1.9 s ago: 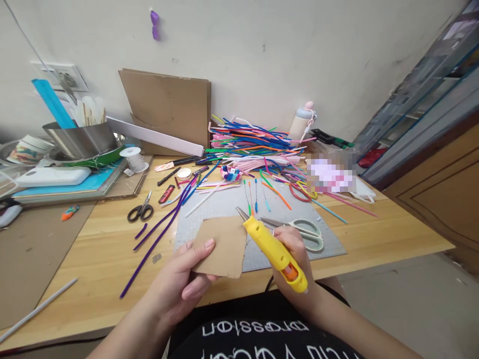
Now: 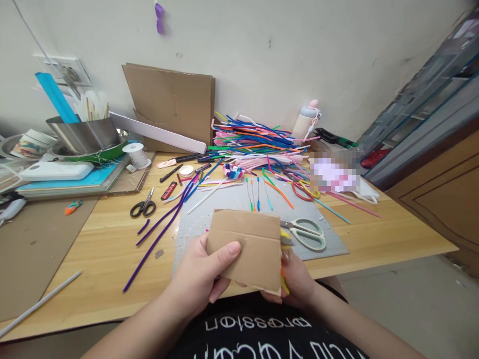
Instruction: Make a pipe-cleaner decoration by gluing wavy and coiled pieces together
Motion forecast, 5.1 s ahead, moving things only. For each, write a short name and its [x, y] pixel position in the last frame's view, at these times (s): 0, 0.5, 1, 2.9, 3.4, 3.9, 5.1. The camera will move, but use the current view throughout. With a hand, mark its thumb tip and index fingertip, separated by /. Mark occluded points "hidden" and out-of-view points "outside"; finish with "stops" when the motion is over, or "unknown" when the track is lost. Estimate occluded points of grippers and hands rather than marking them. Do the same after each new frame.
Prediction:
yellow hot glue gun: [285, 253] [282, 250] [275, 252] [337, 217] [445, 201] [357, 220] [282, 221]
small cardboard square: [245, 249] [239, 248] [225, 264] [118, 229] [91, 231] [55, 234] [55, 234]
magenta wavy pipe cleaner: hidden hidden hidden [217, 243] [217, 243] [217, 243] [255, 259]
left hand: [242, 243]/[242, 247] [237, 243]/[237, 246] [222, 256]/[225, 257] [113, 246]/[106, 249] unknown
right hand: [276, 238]/[263, 269] [281, 231]/[269, 268] [283, 240]/[270, 277] [336, 218]/[326, 222] [434, 215]/[429, 222] [358, 224]/[344, 231] [259, 251]/[262, 241]

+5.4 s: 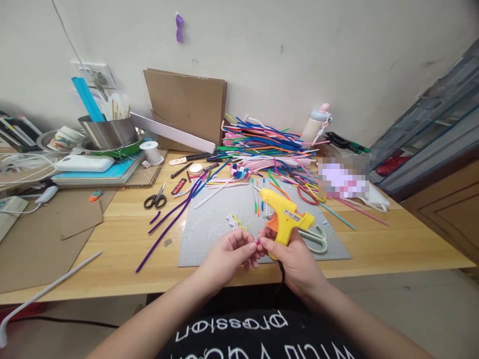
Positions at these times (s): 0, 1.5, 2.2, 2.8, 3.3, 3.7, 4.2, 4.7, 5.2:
yellow hot glue gun: [285, 213] [362, 151] [259, 199] [256, 199] [254, 198] [253, 198] [254, 200] stops
magenta wavy pipe cleaner: [257, 245] [226, 204] [225, 220] [231, 227] stops
left hand: [261, 242]/[255, 249] [229, 197]/[224, 198] [229, 203]/[225, 208] stops
right hand: [262, 237]/[265, 235] [356, 162]/[347, 167] [263, 208]/[255, 214] [262, 212]/[258, 223] [261, 210]/[259, 224] [261, 209]/[259, 225] [261, 213]/[260, 229] [261, 215]/[255, 224] [264, 210]/[256, 220]

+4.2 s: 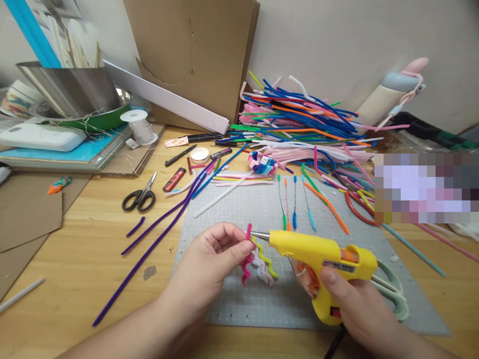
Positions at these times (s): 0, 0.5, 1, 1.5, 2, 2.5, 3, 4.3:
yellow hot glue gun: [326, 260] [326, 261] [332, 255] [314, 254] [323, 339] [235, 351] [267, 326] [289, 306]
magenta wavy pipe cleaner: [247, 256] [248, 256] [247, 256] [225, 232] [194, 211] [150, 196] [173, 211] [242, 249]
yellow wavy pipe cleaner: [265, 258] [265, 258] [265, 258] [265, 258] [265, 258] [265, 258] [265, 258] [269, 221]
left hand: [257, 241]/[246, 244] [258, 242]/[247, 246] [257, 238]/[246, 244] [232, 216]/[224, 221] [195, 196]/[192, 200] [146, 180]/[140, 189] [176, 194]/[170, 197] [253, 236]/[242, 238]
right hand: [318, 266]/[306, 284] [314, 265]/[295, 271] [319, 253]/[296, 261] [313, 256]/[295, 254] [308, 322]/[293, 301] [252, 310]/[247, 259] [278, 290]/[279, 256] [274, 222]/[274, 223]

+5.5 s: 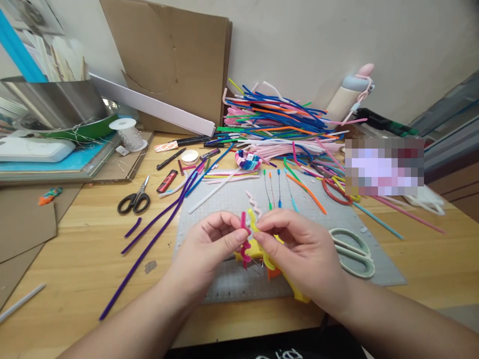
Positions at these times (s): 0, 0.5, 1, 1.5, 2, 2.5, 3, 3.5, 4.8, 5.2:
magenta wavy pipe cleaner: [245, 242] [243, 240] [245, 243] [244, 247] [246, 245] [248, 230] [252, 231] [255, 235] [257, 249] [262, 256]
yellow wavy pipe cleaner: [257, 241] [258, 243] [254, 248] [250, 251] [251, 250] [251, 245] [247, 233] [249, 240] [251, 258] [252, 259]
right hand: [256, 236]/[258, 237] [255, 234]/[259, 232] [253, 237]/[257, 236] [252, 240]/[257, 239] [253, 240]/[258, 242] [254, 240]/[255, 243] [255, 241]/[257, 250] [258, 246]/[258, 236] [256, 241]/[259, 252] [257, 242]/[261, 249]

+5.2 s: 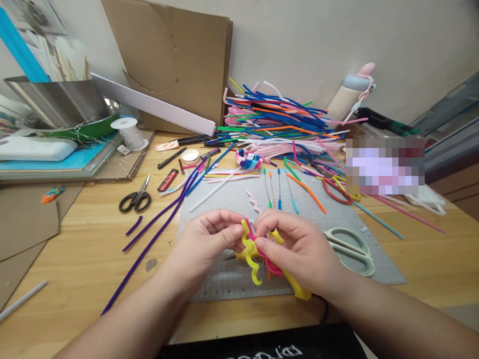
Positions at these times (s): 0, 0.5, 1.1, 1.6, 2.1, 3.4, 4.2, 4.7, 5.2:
magenta wavy pipe cleaner: [262, 253] [263, 258] [264, 260] [265, 260] [267, 261] [248, 244] [252, 244] [250, 237] [250, 234]
yellow wavy pipe cleaner: [251, 254] [254, 261] [255, 267] [255, 267] [258, 269] [244, 253] [251, 255] [254, 254] [254, 252]
pale pink wavy pipe cleaner: [254, 201] [254, 201] [254, 201] [254, 201] [254, 201] [255, 204] [251, 226] [251, 236] [250, 225]
left hand: [249, 227]/[246, 225] [252, 232]/[250, 233] [253, 234]/[251, 235] [254, 234]/[250, 237] [256, 236]/[251, 238] [242, 226]/[235, 229] [245, 225]/[238, 233] [246, 225]/[241, 230] [247, 225]/[241, 229]
right hand: [256, 239]/[260, 246] [256, 243]/[259, 250] [256, 246]/[261, 252] [254, 248]/[260, 251] [255, 248]/[262, 251] [261, 201]/[260, 201] [260, 237]/[255, 235] [259, 244]/[255, 247] [261, 240]/[256, 245]

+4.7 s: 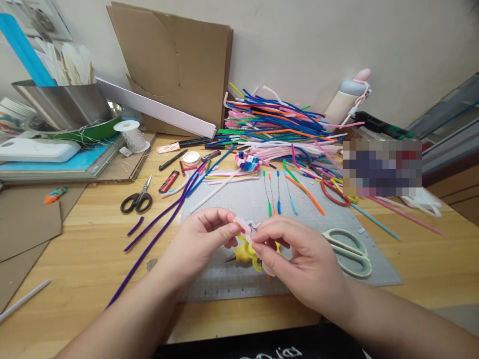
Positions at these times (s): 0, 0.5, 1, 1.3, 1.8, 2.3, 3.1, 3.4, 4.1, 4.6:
yellow hot glue gun: [263, 255] [263, 255] [263, 255] [263, 255] [263, 255] [263, 255] [263, 255] [263, 255] [272, 251] [290, 204]
magenta wavy pipe cleaner: [249, 236] [249, 234] [255, 240] [255, 240] [254, 241] [254, 241] [249, 238] [247, 237] [249, 251] [226, 261]
yellow wavy pipe cleaner: [253, 253] [253, 252] [252, 251] [252, 252] [254, 258] [254, 258] [254, 259] [242, 253] [244, 264] [222, 293]
pale pink wavy pipe cleaner: [250, 235] [249, 225] [265, 208] [261, 219] [251, 232] [251, 234] [249, 236] [251, 252] [248, 273] [215, 294]
left hand: [246, 225]/[240, 230] [247, 225]/[241, 229] [246, 224]/[239, 228] [247, 226]/[240, 230] [252, 232]/[246, 234] [252, 232]/[244, 234] [252, 235]/[245, 236] [237, 225]/[232, 226] [234, 236]/[230, 234] [198, 239]/[199, 236]
right hand: [258, 244]/[254, 246] [260, 240]/[255, 244] [271, 216]/[259, 211] [264, 225]/[261, 228] [255, 240]/[258, 245] [252, 241]/[253, 248] [253, 243]/[252, 250] [278, 204]/[272, 206] [276, 271]/[289, 267] [285, 223]/[282, 220]

